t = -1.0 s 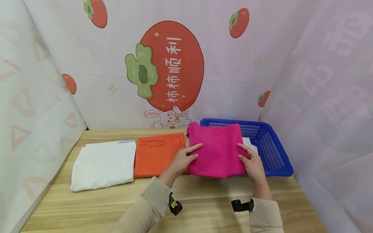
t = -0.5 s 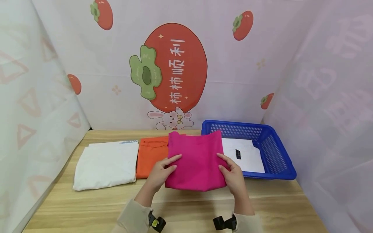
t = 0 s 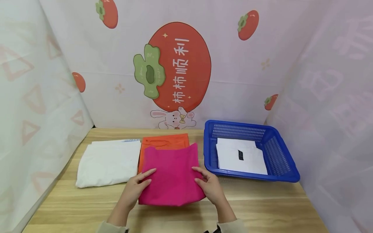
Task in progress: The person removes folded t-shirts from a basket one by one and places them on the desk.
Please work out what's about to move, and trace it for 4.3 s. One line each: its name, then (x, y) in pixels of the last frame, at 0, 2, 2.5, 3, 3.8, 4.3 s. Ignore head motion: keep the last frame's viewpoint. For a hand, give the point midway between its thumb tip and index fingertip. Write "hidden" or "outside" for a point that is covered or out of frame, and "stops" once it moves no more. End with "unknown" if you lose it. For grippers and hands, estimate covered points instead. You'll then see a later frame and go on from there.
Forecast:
folded magenta t-shirt: (171, 175) (112, 209) (112, 209) (111, 206) stops
right hand: (193, 175) (139, 221) (140, 219) (152, 208) (185, 176) (211, 164)

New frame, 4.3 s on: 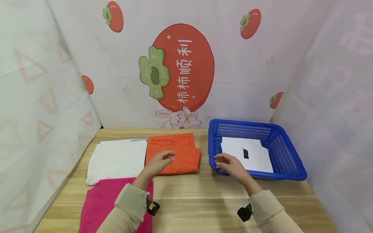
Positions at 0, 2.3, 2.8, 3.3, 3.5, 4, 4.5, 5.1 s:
folded white t-shirt with black label: (247, 155) (247, 155) (244, 155) (244, 156) (245, 155) (243, 144) (228, 149) (198, 163)
left hand: (175, 157) (233, 165) unknown
right hand: (215, 162) (265, 164) (264, 162) (262, 159) (263, 155) (264, 145) (249, 151) (219, 165)

